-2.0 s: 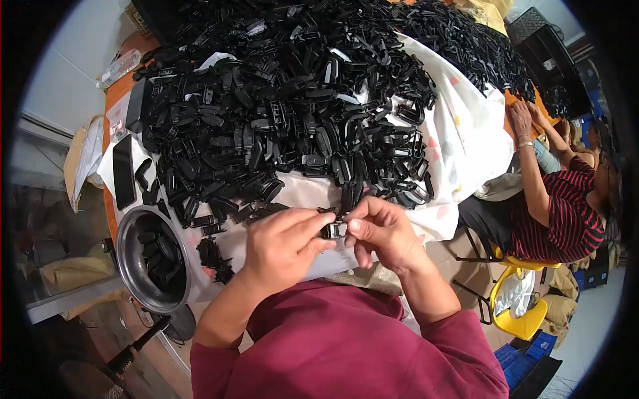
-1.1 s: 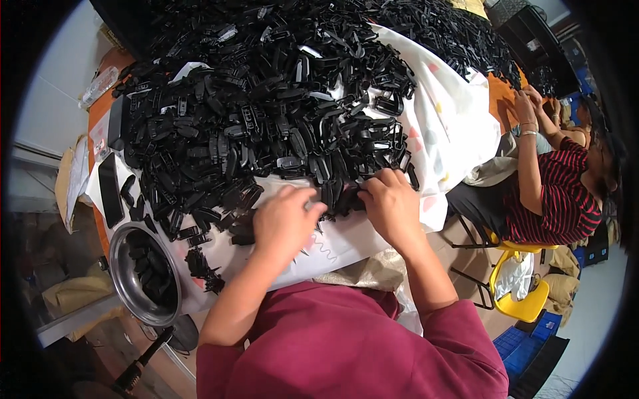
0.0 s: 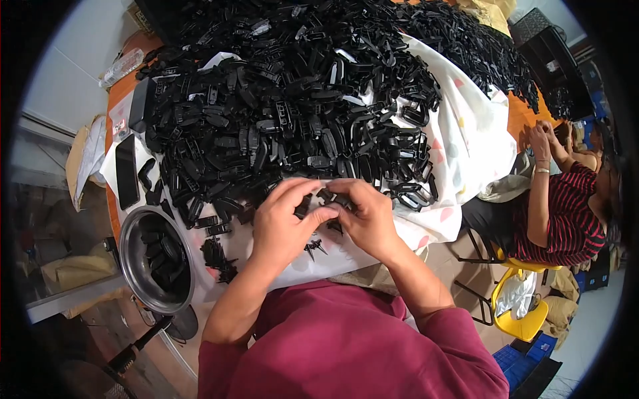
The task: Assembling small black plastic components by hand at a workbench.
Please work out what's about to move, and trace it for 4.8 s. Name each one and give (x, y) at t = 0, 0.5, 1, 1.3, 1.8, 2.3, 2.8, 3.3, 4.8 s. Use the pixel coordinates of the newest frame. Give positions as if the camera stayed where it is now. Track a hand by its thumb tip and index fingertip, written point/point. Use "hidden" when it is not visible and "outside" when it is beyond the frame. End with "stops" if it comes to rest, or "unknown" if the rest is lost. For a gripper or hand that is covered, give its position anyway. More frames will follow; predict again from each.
black plastic clip shell: (304, 205) (323, 209) (321, 214) (325, 213) (329, 227) (332, 215) (333, 234) (142, 262) hidden
black plastic clip frame: (337, 199) (358, 199) (351, 224) (354, 212) (345, 225) (347, 220) hidden hidden hidden
black plastic clip frame: hidden hidden hidden hidden (343, 207) (343, 207) (343, 207) (343, 207) (321, 230)
left hand: (329, 213)/(316, 184) (312, 203)/(315, 190) (329, 223)/(323, 208) (330, 222)/(316, 196) (336, 242)/(329, 218) (329, 224)/(314, 204) (318, 240)/(316, 219) (147, 251)/(138, 246) (316, 250)/(307, 214)
right hand: (332, 202)/(337, 185) (341, 207)/(341, 182) (336, 229)/(331, 192) (348, 229)/(352, 182) (352, 241)/(347, 219) (345, 230)/(358, 208) (330, 252)/(339, 224) (375, 217)/(377, 192) (331, 224)/(321, 219)

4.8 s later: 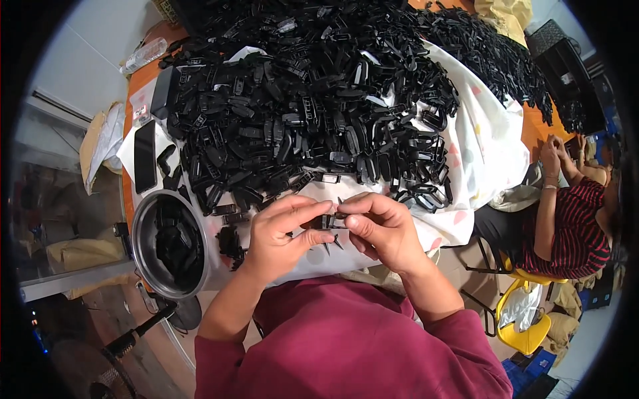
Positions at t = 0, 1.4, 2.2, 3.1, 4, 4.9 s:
black plastic clip shell: hidden hidden (315, 214) (348, 218) hidden hidden
left hand: (333, 241)/(328, 205) (306, 185)/(298, 183) (315, 222)/(310, 199) (337, 227)/(336, 202) (312, 226)/(313, 218) (301, 202)/(301, 188)
right hand: (351, 216)/(341, 211) (336, 194)/(335, 190) (349, 222)/(335, 205) (351, 227)/(360, 200) (385, 187)/(383, 178) (366, 186)/(359, 173)

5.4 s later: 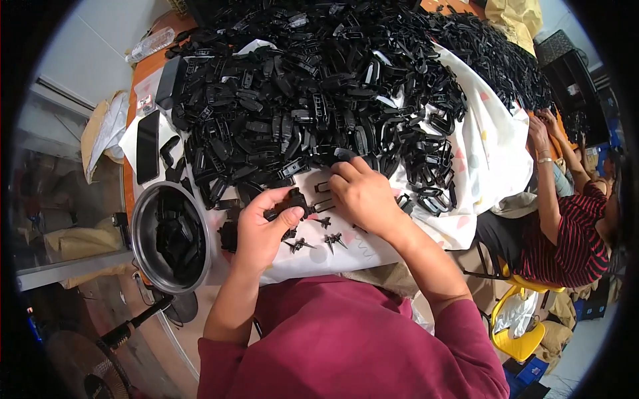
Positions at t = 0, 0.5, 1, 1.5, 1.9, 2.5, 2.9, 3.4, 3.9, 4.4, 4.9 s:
black plastic clip shell: (294, 203) (300, 204) (313, 200) (321, 215) (325, 214) (189, 213) hidden hidden hidden hidden hidden
black plastic clip frame: (324, 187) (325, 190) (336, 194) (338, 214) hidden hidden hidden hidden hidden hidden hidden
black plastic clip shell: hidden hidden hidden hidden hidden hidden (306, 192) (333, 214) (334, 222) (332, 224) (320, 234)
black plastic clip frame: (323, 205) (323, 205) (323, 205) (324, 212) (325, 216) (325, 222) (349, 204) (350, 215) (352, 219) (347, 224) hidden
left hand: (300, 210)/(295, 190) (305, 212)/(301, 192) (316, 213)/(309, 191) (321, 224)/(317, 199) (333, 222)/(330, 200) (219, 219)/(208, 203) (304, 205)/(302, 190) (332, 230)/(333, 197) (333, 235)/(336, 205) (329, 230)/(330, 207) (302, 231)/(313, 219)
right hand: (339, 194)/(338, 186) (344, 195)/(341, 183) (342, 207)/(340, 188) (355, 224)/(343, 201) (340, 231)/(343, 206) (340, 227)/(332, 212) (352, 214)/(342, 191) (365, 211)/(356, 206) (361, 213)/(357, 211) (350, 221)/(350, 224) (322, 246)/(329, 233)

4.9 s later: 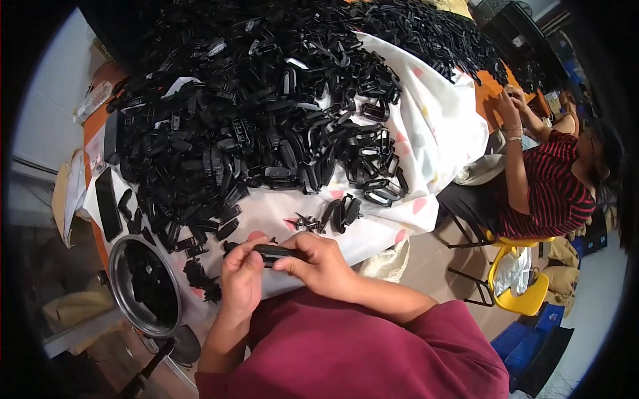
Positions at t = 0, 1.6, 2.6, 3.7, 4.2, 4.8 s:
black plastic clip shell: hidden (273, 249) (293, 247) hidden hidden hidden
black plastic clip shell: hidden hidden hidden (267, 244) (281, 224) (277, 232)
black plastic clip frame: hidden hidden hidden (296, 226) (298, 214) (294, 227)
left hand: (254, 254)/(264, 240) (281, 258)/(271, 233) (273, 249)/(280, 235) (289, 250)/(289, 227) (280, 231)/(275, 223) (279, 241)/(268, 234)
right hand: (278, 264)/(283, 250) (292, 241)/(292, 221) (297, 261)/(299, 237) (308, 226)/(299, 216) (304, 225)/(304, 208) (311, 235)/(300, 217)

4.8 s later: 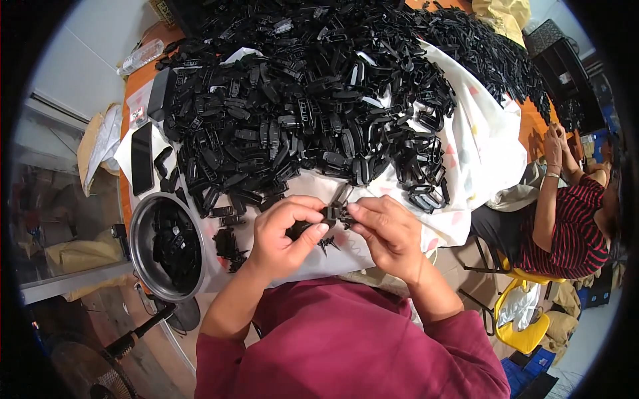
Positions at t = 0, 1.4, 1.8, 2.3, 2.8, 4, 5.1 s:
black plastic clip shell: hidden (270, 201) (309, 212) (319, 219) (314, 222) hidden hidden
black plastic clip frame: hidden (333, 197) (329, 209) (336, 215) (333, 218) hidden hidden
black plastic clip shell: hidden hidden hidden hidden hidden (399, 224) (382, 229)
black plastic clip frame: hidden hidden hidden hidden hidden (417, 202) (402, 233)
left hand: (325, 226)/(316, 217) (268, 214)/(264, 202) (305, 218)/(309, 197) (323, 237)/(323, 204) (319, 237)/(308, 215) (393, 230)/(388, 220) (374, 224)/(377, 219)
right hand: (357, 226)/(353, 206) (344, 207)/(340, 198) (334, 218)/(331, 198) (341, 225)/(334, 202) (344, 228)/(332, 209) (419, 213)/(424, 203) (412, 230)/(405, 224)

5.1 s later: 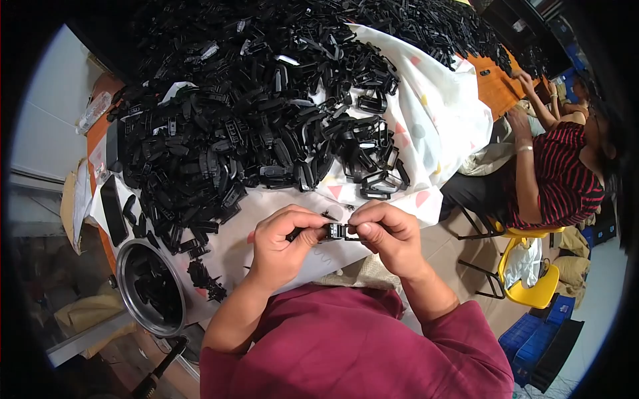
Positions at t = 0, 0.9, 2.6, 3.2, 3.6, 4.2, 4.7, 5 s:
black plastic clip shell: hidden hidden (284, 230) (298, 223) (298, 230) (269, 263) hidden hidden
black plastic clip frame: hidden hidden (308, 210) (316, 220) (317, 229) hidden hidden hidden
left hand: (321, 228)/(322, 222) (308, 231)/(319, 222) (309, 232)/(298, 202) (305, 236)/(294, 214) (307, 241)/(294, 221) (245, 263)/(244, 248) (174, 218)/(146, 209) (249, 125)/(224, 106)
right hand: (360, 227)/(352, 222) (336, 238)/(335, 219) (314, 206)/(313, 176) (329, 229)/(320, 210) (340, 235)/(322, 220) (311, 253)/(313, 235) (357, 172)/(362, 147) (344, 135)/(354, 111)

